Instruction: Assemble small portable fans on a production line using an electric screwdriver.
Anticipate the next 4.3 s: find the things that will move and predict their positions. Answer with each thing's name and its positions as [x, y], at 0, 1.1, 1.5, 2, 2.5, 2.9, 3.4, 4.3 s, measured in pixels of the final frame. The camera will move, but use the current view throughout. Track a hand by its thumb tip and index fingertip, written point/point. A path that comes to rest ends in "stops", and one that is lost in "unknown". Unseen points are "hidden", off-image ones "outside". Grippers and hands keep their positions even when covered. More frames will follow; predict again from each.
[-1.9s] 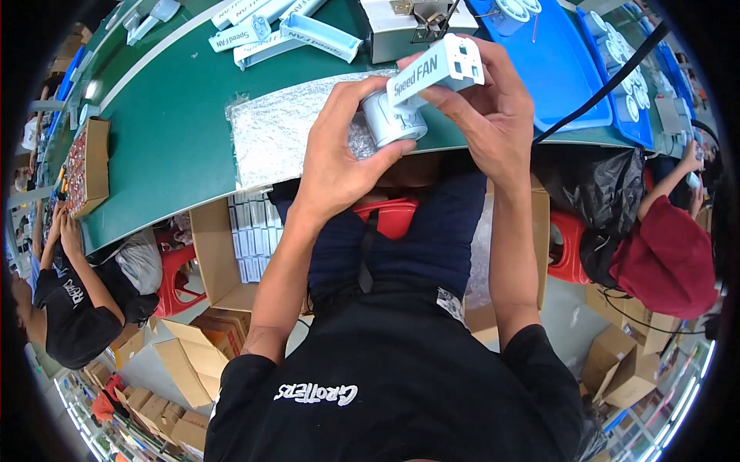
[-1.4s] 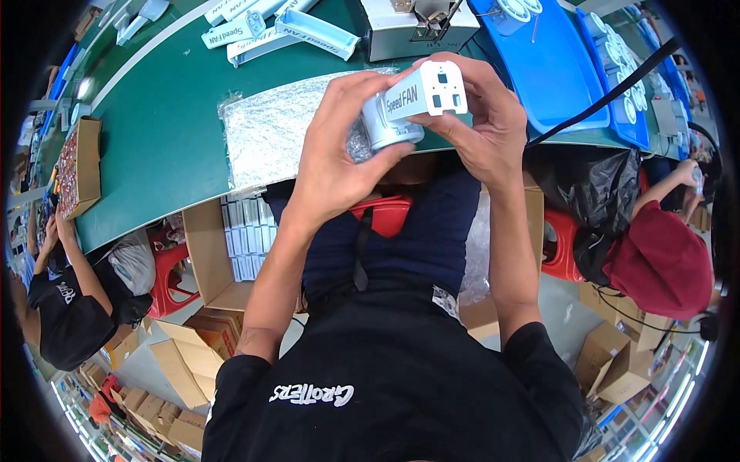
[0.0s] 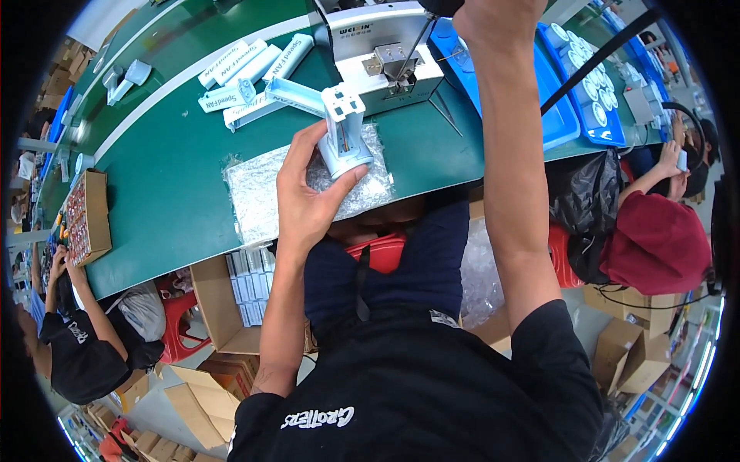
light blue Speed FAN handle: [343, 121] [361, 109] [339, 119] [353, 116] [363, 106] [366, 106] [359, 116] [359, 113]
black electric screwdriver: [442, 6] [443, 43] [545, 27] [449, 2] [498, 49] [430, 57] [416, 56] [562, 48]
left hand: [361, 172]/[335, 129] [370, 167]/[342, 121] [358, 170]/[328, 128] [370, 171]/[343, 125] stops

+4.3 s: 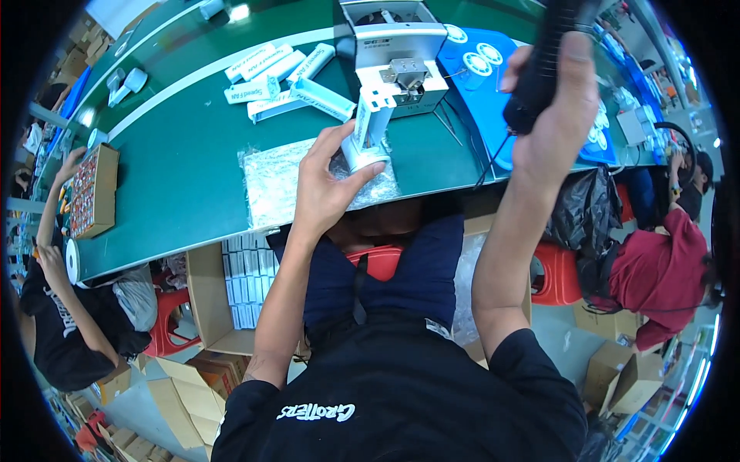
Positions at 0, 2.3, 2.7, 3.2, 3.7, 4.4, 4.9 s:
light blue Speed FAN handle: [372, 118] [377, 118] [377, 114] [371, 113] [373, 116] [198, 85] [184, 38]
light blue round fan head: [365, 154] [370, 150] [367, 151] [366, 150] [367, 150] [235, 120] [202, 39]
black electric screwdriver: [546, 60] [451, 16] [513, 55] [432, 65] [416, 63] outside [435, 1]
left hand: [380, 169]/[357, 127] [380, 171]/[359, 129] [384, 167]/[359, 124] [382, 166]/[358, 124] [383, 170]/[360, 127] [231, 115]/[227, 105] [165, 78]/[181, 71]
right hand: [591, 55]/[544, 31] outside [622, 32]/outside [564, 3]/outside [505, 2]/outside [527, 48]/[500, 21] [523, 99]/[513, 81]

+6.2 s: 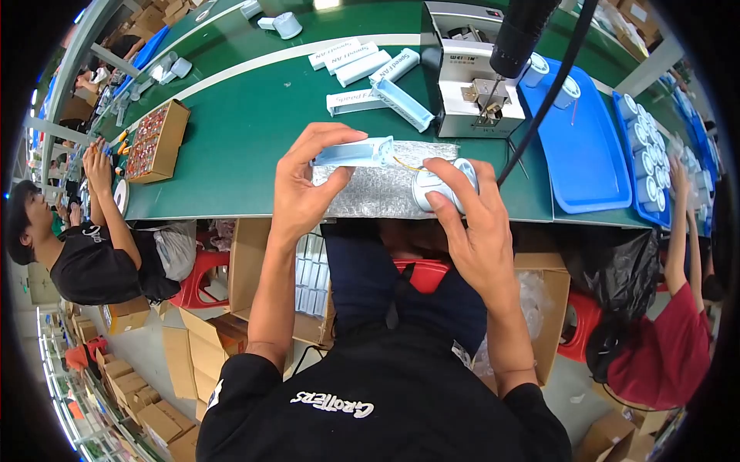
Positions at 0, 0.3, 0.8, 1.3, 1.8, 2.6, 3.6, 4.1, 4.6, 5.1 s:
black electric screwdriver: [523, 29] [523, 29] [523, 29] [523, 29] [523, 29] [523, 29] [553, 28] [546, 30] [498, 54] [473, 54]
light blue Speed FAN handle: [353, 152] [366, 159] [412, 156] [435, 129] [429, 154] [442, 146] [416, 122] [421, 121] [429, 118] [441, 118]
light blue round fan head: [444, 186] [452, 178] [408, 174] [414, 163] [415, 165] [426, 167] [417, 157] [420, 156] stops
left hand: [347, 170]/[359, 137] [354, 174]/[376, 142] [371, 159]/[405, 142] [426, 181]/[405, 132] [428, 186]/[421, 135] [439, 187]/[433, 135] [429, 173]/[414, 133] [431, 172]/[416, 132] [437, 171]/[418, 127] [441, 171]/[423, 125]
right hand: [431, 196]/[430, 164] [433, 193]/[434, 158] [396, 179]/[421, 133] [421, 153]/[433, 122] [435, 167]/[424, 128] [443, 166]/[444, 130] unknown

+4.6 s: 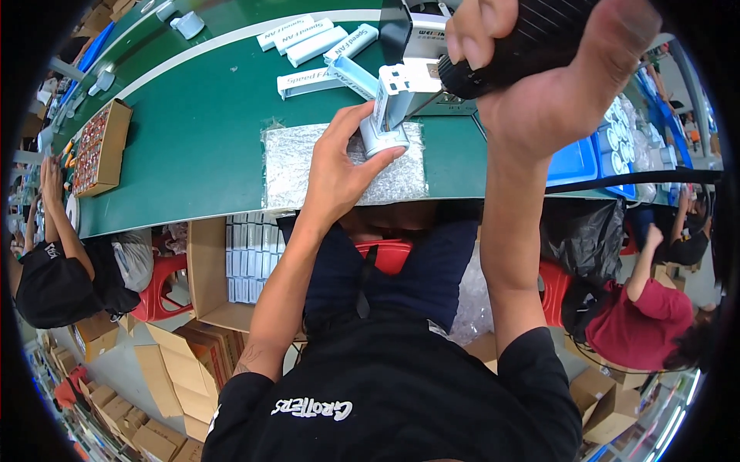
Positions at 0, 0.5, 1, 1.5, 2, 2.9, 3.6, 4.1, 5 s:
black electric screwdriver: [532, 40] [499, 36] [610, 50] [548, 34] [587, 48] [512, 47] [466, 51] [546, 31] [540, 35]
light blue Speed FAN handle: [392, 97] [405, 97] [406, 103] [399, 101] [401, 103] [406, 99] [397, 106] [404, 108] [407, 106]

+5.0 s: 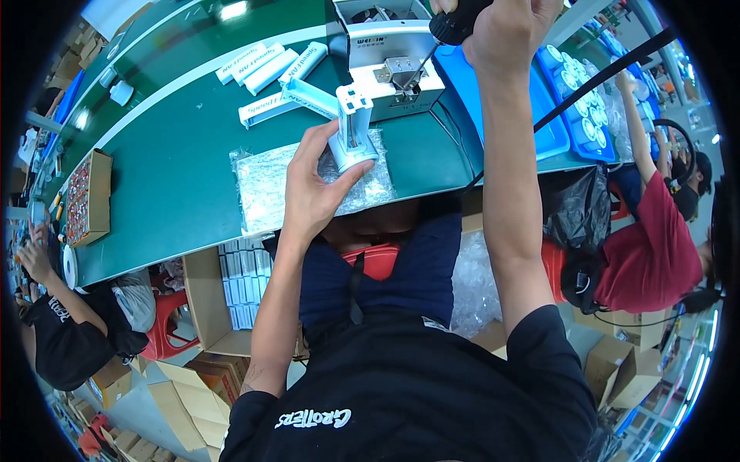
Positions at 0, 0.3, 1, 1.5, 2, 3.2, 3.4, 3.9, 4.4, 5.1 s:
black electric screwdriver: [462, 17] [529, 38] [421, 56] [406, 48] [576, 51] outside outside hidden hidden hidden
light blue Speed FAN handle: [356, 116] [356, 116] [354, 115] [363, 103] [180, 123] [146, 87] stops
light blue round fan head: [353, 153] [352, 153] [354, 153] [359, 139] [242, 155] [167, 70] stops
light blue Speed FAN handle: [311, 97] [311, 97] [311, 97] [311, 97] [311, 97] [326, 104] [312, 130] [272, 159] [304, 173] [301, 156]
light blue round fan head: hidden hidden hidden hidden hidden [493, 49] [492, 58] [391, 209] [376, 207] [373, 195]

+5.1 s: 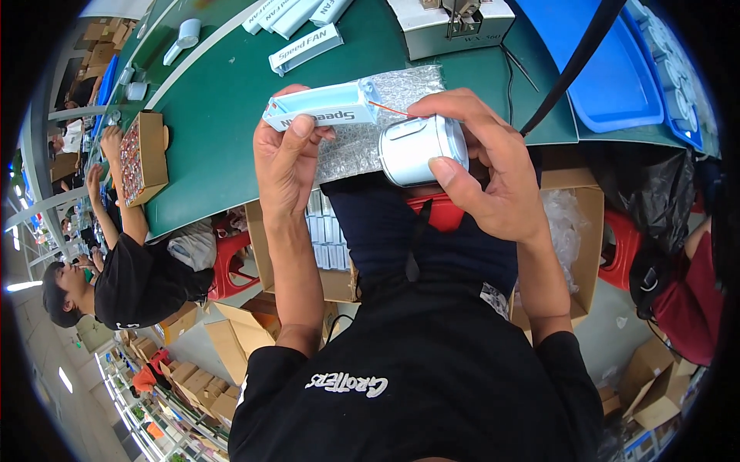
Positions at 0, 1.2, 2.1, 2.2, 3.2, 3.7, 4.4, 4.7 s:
light blue Speed FAN handle: [321, 107] [411, 63] [412, 71] [409, 76] [411, 69] [415, 69] [400, 57] [404, 50]
light blue round fan head: [422, 150] [419, 103] [413, 101] [413, 102] [415, 105] [420, 110] [413, 100] [410, 96]
left hand: [301, 119]/[304, 90] [442, 124]/[397, 62] [444, 123]/[421, 70] [444, 123]/[420, 70] [439, 118]/[412, 71] [445, 127]/[415, 76] [438, 115]/[402, 69] [438, 110]/[401, 62]
right hand: [432, 166]/[421, 115] [409, 88]/[416, 44] [433, 107]/[427, 55] [434, 112]/[427, 54] unknown

